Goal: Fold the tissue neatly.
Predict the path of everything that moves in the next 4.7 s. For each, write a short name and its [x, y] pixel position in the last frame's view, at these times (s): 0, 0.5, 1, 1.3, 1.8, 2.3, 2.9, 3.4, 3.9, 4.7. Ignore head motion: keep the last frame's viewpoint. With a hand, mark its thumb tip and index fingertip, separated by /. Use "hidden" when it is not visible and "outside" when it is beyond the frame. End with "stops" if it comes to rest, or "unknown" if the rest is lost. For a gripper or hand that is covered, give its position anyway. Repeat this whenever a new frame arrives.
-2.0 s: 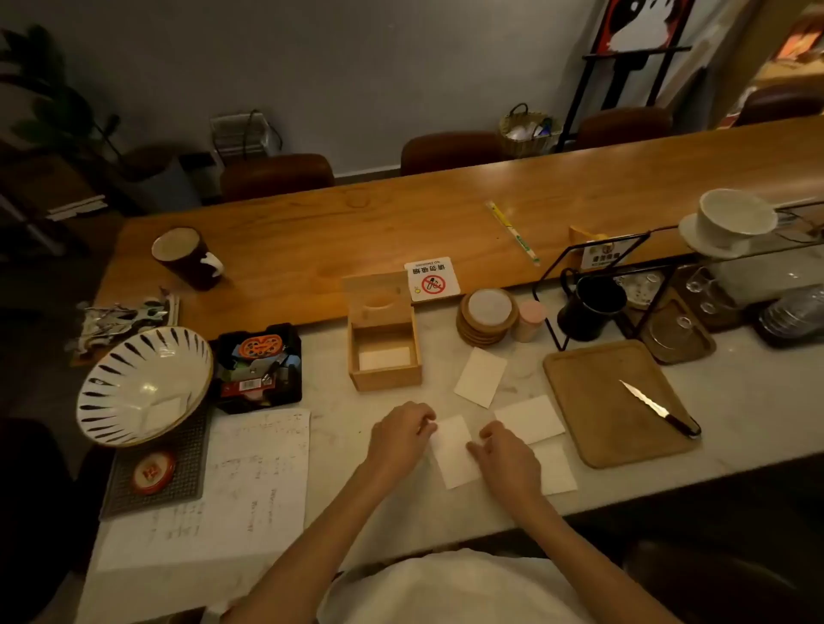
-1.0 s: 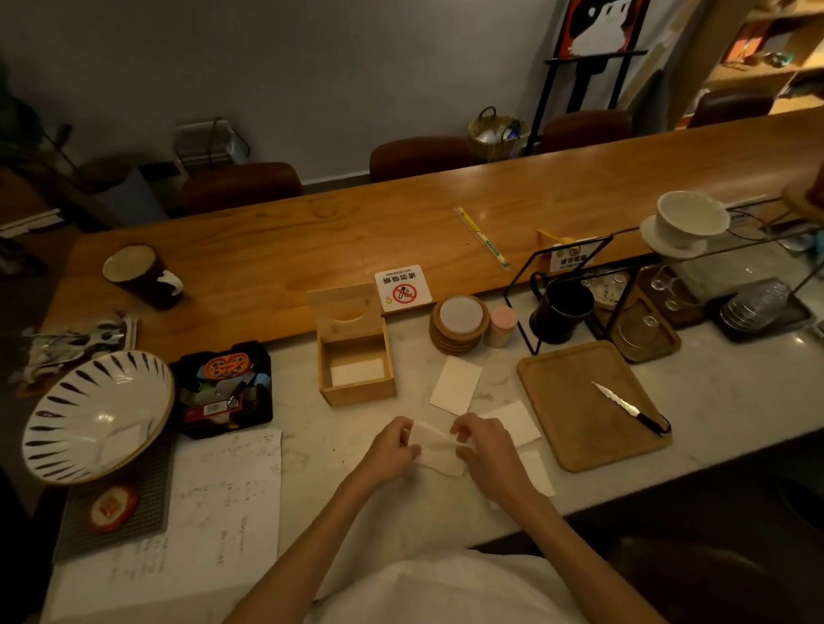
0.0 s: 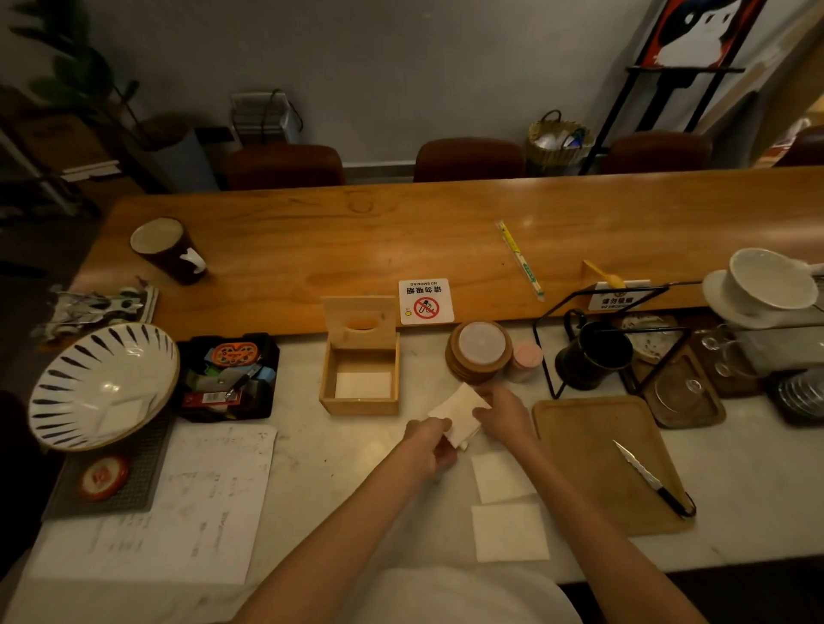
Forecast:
white folded tissue: [458, 413] [489, 447] [501, 459] [498, 462] [510, 534] [493, 522] [501, 527] [500, 538] [454, 500] [454, 486]
left hand: [452, 427]/[446, 431] [478, 448]/[462, 438] [496, 473]/[475, 455] [492, 480]/[470, 451] [488, 529]/[475, 509] [486, 517]/[484, 497] [483, 531]/[457, 488] [478, 538]/[479, 512] [429, 506]/[441, 478] [444, 495]/[433, 454]
right hand: [475, 411]/[477, 395] [505, 450]/[506, 439] [518, 471]/[527, 452] [508, 475]/[525, 441] [519, 542]/[532, 498] [514, 528]/[525, 484] [534, 528]/[546, 496] [522, 544]/[521, 521] [474, 508]/[486, 458] [473, 493]/[490, 453]

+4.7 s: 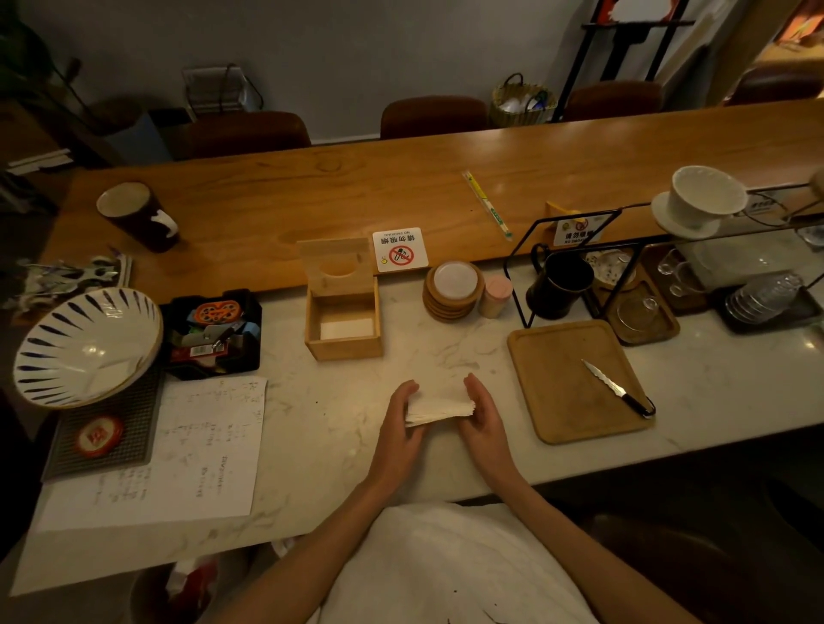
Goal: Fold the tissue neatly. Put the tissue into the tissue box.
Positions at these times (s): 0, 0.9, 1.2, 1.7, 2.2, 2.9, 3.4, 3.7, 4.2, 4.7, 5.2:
white folded tissue: [439, 409] [439, 405] [443, 403] [439, 399] [439, 411] [443, 384] [330, 306] [333, 329] [331, 332] [331, 333] [354, 345]
left hand: [430, 418]/[417, 384] [412, 409]/[420, 394] [414, 405]/[421, 392] [411, 406]/[416, 391] [417, 401]/[420, 395] [298, 323]/[289, 311] [306, 322]/[310, 311] [306, 323]/[310, 312] [308, 325]/[310, 313] [309, 328]/[310, 319] [324, 345]/[319, 309]
right hand: [457, 413]/[470, 379] [464, 409]/[462, 395] [466, 407]/[463, 394] [465, 405]/[463, 390] [462, 406]/[462, 384] [446, 383]/[435, 372] [336, 289]/[317, 284] [342, 315]/[335, 317] [338, 327]/[334, 316] [340, 326]/[328, 316] [371, 310]/[360, 293]

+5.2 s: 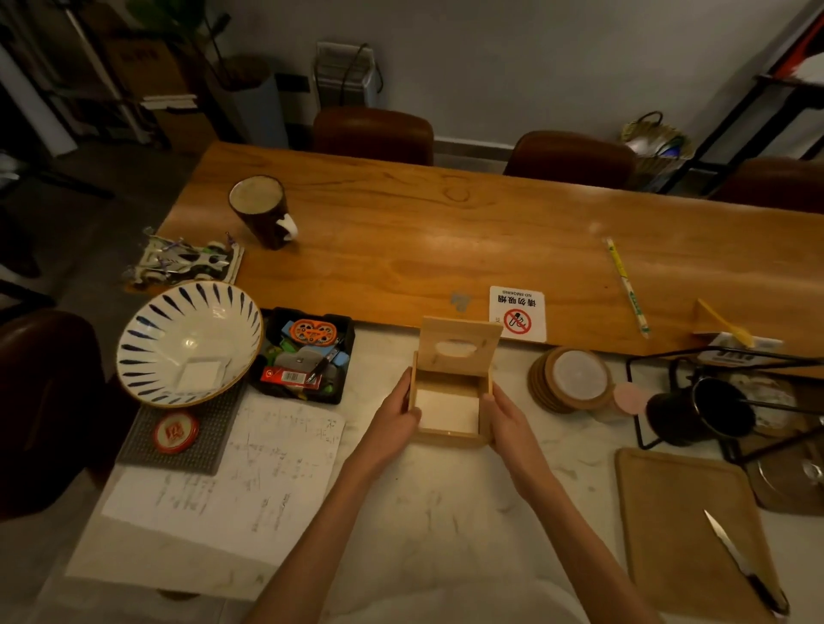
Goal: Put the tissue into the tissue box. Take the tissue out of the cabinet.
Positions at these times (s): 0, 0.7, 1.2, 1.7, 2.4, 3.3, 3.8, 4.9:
white cabinet door with metal handle: hidden hidden hidden [345, 565] [345, 565] outside outside outside
thick stack of white tissues: hidden hidden hidden hidden hidden [269, 509] [269, 509] outside
left hand: [418, 409]/[421, 364] [420, 414]/[412, 372] [375, 588]/[362, 529] [370, 573]/[365, 524] [351, 617]/[346, 572] outside [190, 621]/[154, 611] outside
right hand: [484, 392]/[477, 369] [484, 424]/[483, 390] [471, 585]/[492, 537] [488, 581]/[493, 538] outside/[478, 599] outside [293, 514]/[293, 502] outside

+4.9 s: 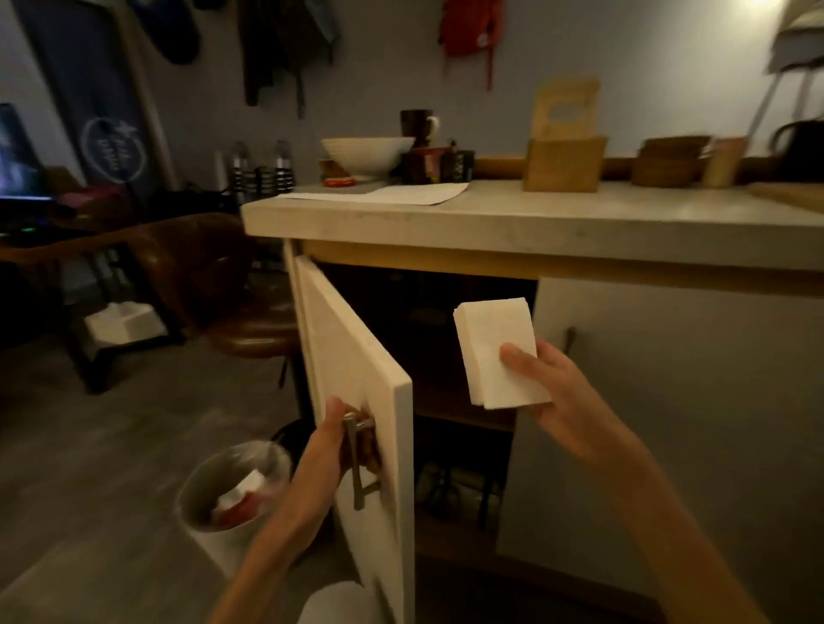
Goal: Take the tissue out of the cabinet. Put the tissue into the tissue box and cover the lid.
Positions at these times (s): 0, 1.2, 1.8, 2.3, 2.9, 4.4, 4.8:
white cabinet door with metal handle: [360, 431] [405, 359] [405, 359] [405, 359] hidden hidden hidden
thick stack of white tissues: [500, 352] [581, 221] [630, 58] [626, 149] [616, 188] [615, 168] [624, 164]
left hand: [343, 404]/[383, 435] [484, 234]/[512, 263] [600, 49]/[601, 47] [607, 148]/[600, 146] [615, 180]/[570, 176] [592, 146]/[577, 168] [606, 142]/[592, 156]
right hand: [503, 352]/[492, 337] [582, 183]/[577, 233] [658, 52]/[666, 61] [662, 138]/[656, 131] [635, 177]/[656, 175] [651, 146]/[634, 165] [649, 144]/[635, 166]

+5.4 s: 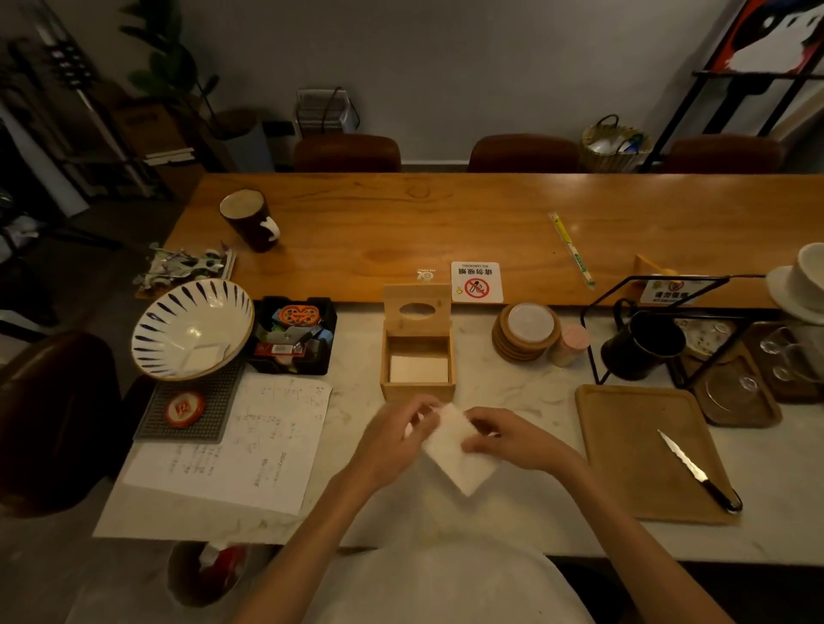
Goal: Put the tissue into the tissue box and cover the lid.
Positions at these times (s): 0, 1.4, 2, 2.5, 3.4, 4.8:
thick stack of white tissues: [456, 448] [376, 360] [365, 354] [394, 346] [403, 341] [394, 335]
left hand: [436, 414]/[441, 405] [388, 377]/[386, 354] [387, 379]/[385, 357] [400, 366]/[407, 337] [397, 389]/[398, 368] [393, 341]/[382, 343]
right hand: [462, 442]/[452, 426] [419, 368]/[426, 369] [405, 380]/[402, 357] [443, 359]/[445, 348] [446, 383]/[444, 367] [459, 344]/[452, 347]

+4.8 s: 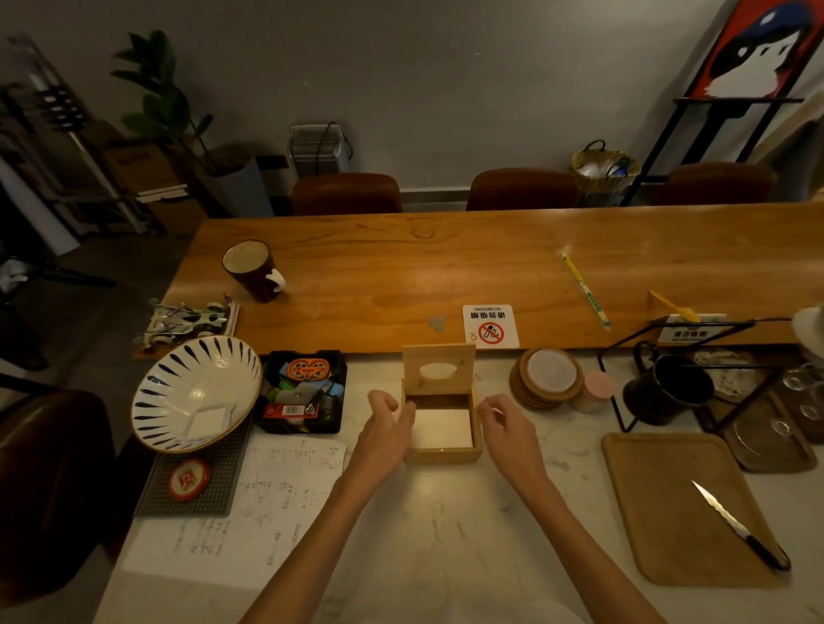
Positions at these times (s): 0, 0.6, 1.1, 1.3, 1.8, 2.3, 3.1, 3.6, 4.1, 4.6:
wooden tissue box with hinged lid: [442, 428] [448, 460] [448, 461] [448, 460] [444, 456] [441, 452] [444, 454] stops
left hand: [413, 401]/[400, 402] [405, 423]/[436, 426] [415, 384]/[409, 425] [420, 438]/[422, 428] [418, 449]/[411, 420] [421, 450]/[420, 420] [421, 447]/[427, 417] [443, 445]/[444, 440] stops
right hand: [482, 402]/[473, 404] [499, 427]/[475, 424] [481, 378]/[472, 409] [476, 438]/[482, 406] [446, 442]/[455, 436] [447, 443]/[446, 452] [455, 445]/[456, 443] [453, 454]/[448, 429] [458, 446]/[460, 438] [447, 434]/[451, 430]

